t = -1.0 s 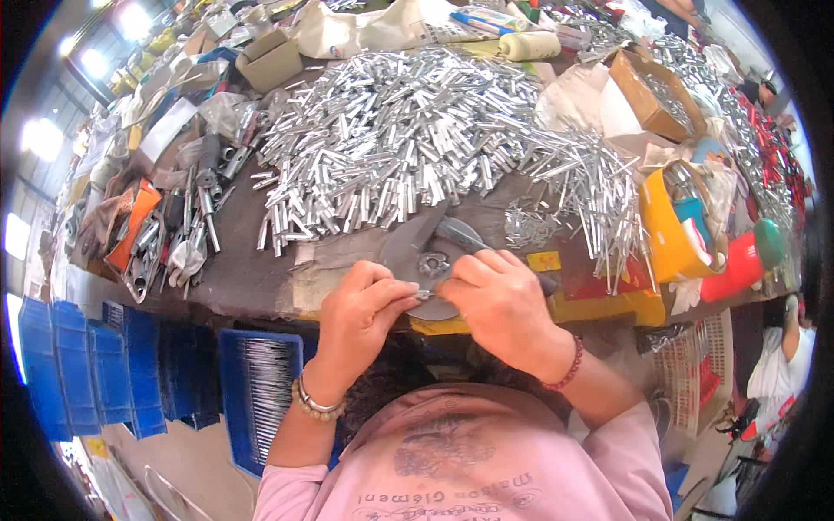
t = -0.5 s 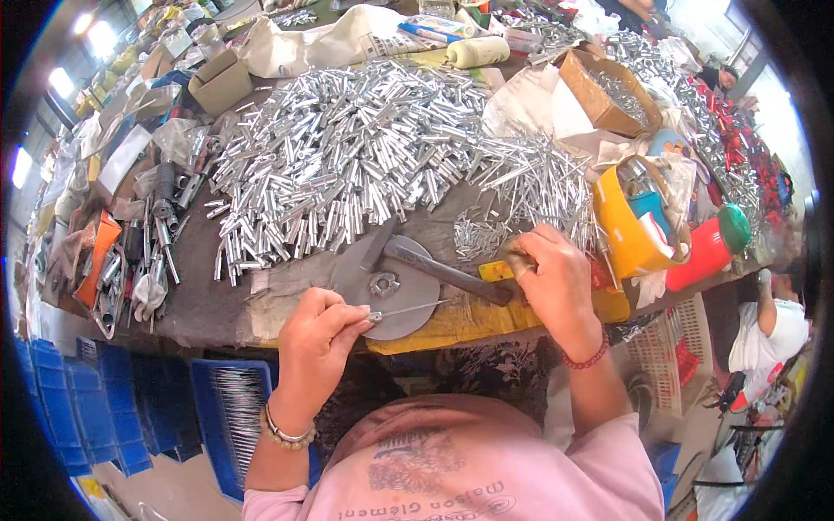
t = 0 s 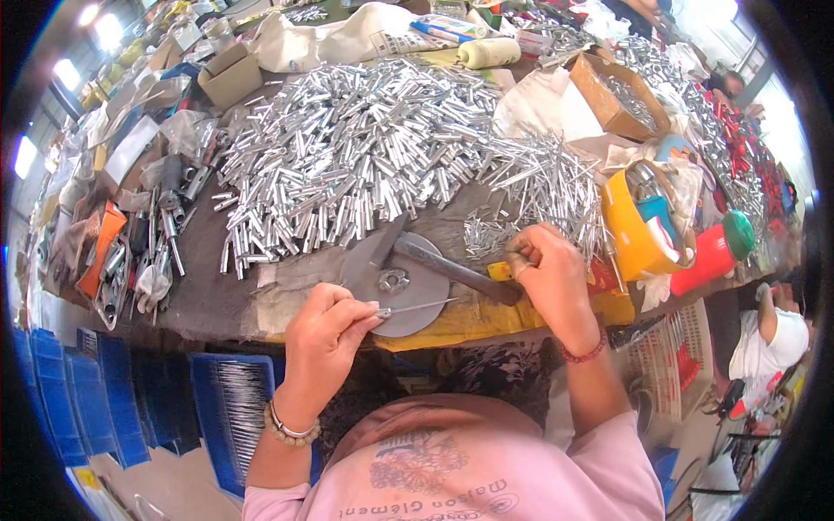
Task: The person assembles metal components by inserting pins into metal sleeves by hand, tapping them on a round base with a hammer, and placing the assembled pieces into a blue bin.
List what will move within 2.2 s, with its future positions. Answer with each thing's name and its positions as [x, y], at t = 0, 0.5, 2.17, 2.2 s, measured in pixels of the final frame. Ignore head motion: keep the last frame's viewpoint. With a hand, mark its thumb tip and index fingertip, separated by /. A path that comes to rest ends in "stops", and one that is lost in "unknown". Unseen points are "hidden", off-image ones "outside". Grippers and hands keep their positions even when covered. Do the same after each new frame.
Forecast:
dark-headed hammer: [443, 267] [443, 267] [437, 314] [436, 311]
thin metal pin with sleeve: [410, 307] [394, 310] [391, 308] [388, 307]
right hand: [514, 260]/[515, 250] [414, 306]/[392, 269] [474, 334]/[445, 310] [473, 336]/[443, 315]

